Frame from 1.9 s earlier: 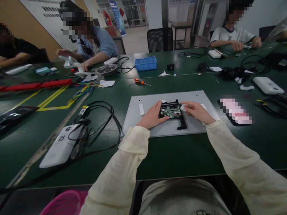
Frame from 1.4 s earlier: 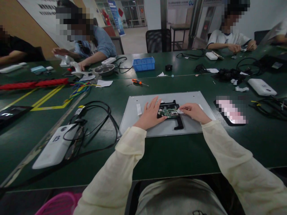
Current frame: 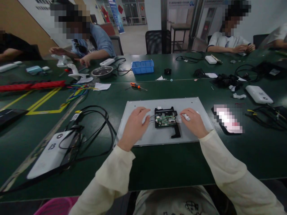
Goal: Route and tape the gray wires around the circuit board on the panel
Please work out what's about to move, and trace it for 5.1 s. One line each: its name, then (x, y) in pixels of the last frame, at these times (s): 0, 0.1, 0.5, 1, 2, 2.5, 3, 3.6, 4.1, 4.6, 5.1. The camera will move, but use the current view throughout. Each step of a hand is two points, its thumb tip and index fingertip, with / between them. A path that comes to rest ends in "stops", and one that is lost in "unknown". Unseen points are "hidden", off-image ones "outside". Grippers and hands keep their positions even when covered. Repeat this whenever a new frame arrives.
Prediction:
long white tape strip: (138, 116) (138, 116) (137, 116) (132, 115) (146, 128) (147, 130) (147, 130) (148, 131) (146, 128) (143, 122) (141, 116)
left hand: (149, 116)/(152, 111) (139, 113)/(142, 108) (137, 118)/(138, 109) (136, 113)/(137, 112) (144, 122)/(145, 122) (149, 126)/(148, 125) (150, 130)/(147, 128) (148, 131)/(146, 123) (150, 124)/(147, 121) (151, 132)/(153, 132) (145, 124)/(145, 124)
right hand: (183, 117)/(180, 116) (182, 117)/(179, 117) (178, 121)/(174, 121) (174, 124)/(169, 122) (154, 155)/(149, 138) (153, 154)/(149, 137) (154, 154)/(149, 138) (157, 150)/(152, 140) (179, 119)/(175, 116) (182, 122)/(179, 117) (184, 119)/(182, 117)

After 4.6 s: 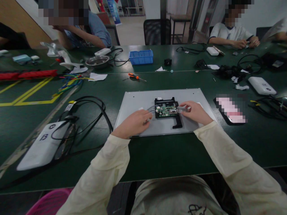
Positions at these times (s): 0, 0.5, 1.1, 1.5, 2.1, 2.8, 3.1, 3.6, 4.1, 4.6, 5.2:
long white tape strip: (141, 111) (139, 106) stops
short white tape piece: (180, 110) (182, 111) hidden hidden hidden hidden (186, 107) (188, 107) (187, 107) (179, 111) (179, 112)
left hand: (150, 122)/(152, 122) (143, 114)/(144, 115) (154, 103)/(156, 102) (161, 98)/(160, 95) (159, 93)/(160, 92) (161, 98)/(161, 94) (165, 111)/(161, 101) (165, 113)/(162, 102) (164, 113)/(166, 106) (167, 114)/(169, 106) (172, 118)/(178, 113)
right hand: (182, 112)/(179, 107) (184, 110)/(182, 107) (179, 110)/(174, 106) (173, 118)/(167, 112) (173, 117)/(167, 112) (173, 117)/(166, 112) (181, 108)/(177, 102) (188, 108)/(188, 104) (187, 107)/(185, 107) (181, 109)/(179, 111) (179, 110)/(179, 111)

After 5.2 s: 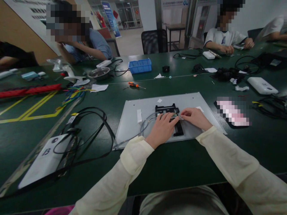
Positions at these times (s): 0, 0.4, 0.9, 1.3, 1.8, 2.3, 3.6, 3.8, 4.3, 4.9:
long white tape strip: (139, 116) (139, 116) (139, 116) (139, 116) (139, 116) (139, 116) (139, 116) (137, 118) (139, 119) (143, 128)
small white tape square: (160, 100) (160, 100) (160, 100) (160, 98) (159, 99) (161, 101) (166, 105) stops
left hand: (174, 125)/(179, 119) (175, 124)/(180, 117) (158, 108)/(161, 105) (159, 100)/(161, 97) (158, 100)/(160, 99) (161, 101)/(162, 99) (145, 108)/(145, 104) (137, 113)/(137, 107) (136, 112)/(137, 112) (142, 121)/(142, 121)
right hand: (181, 116)/(181, 117) (181, 116)/(180, 116) (182, 113)/(181, 114) (181, 113)/(180, 114) (181, 113)/(179, 114) (181, 113)/(178, 114) (177, 119)/(172, 118) (173, 124)/(168, 122) (170, 127)/(164, 124) (155, 152)/(148, 136)

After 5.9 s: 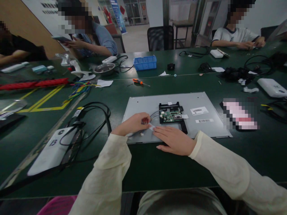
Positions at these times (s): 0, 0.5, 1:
left hand: (150, 126)/(149, 124) (150, 127)/(147, 124) (155, 123)/(152, 123)
right hand: (158, 149)/(153, 135) (169, 131)/(163, 124) (187, 113)/(185, 112)

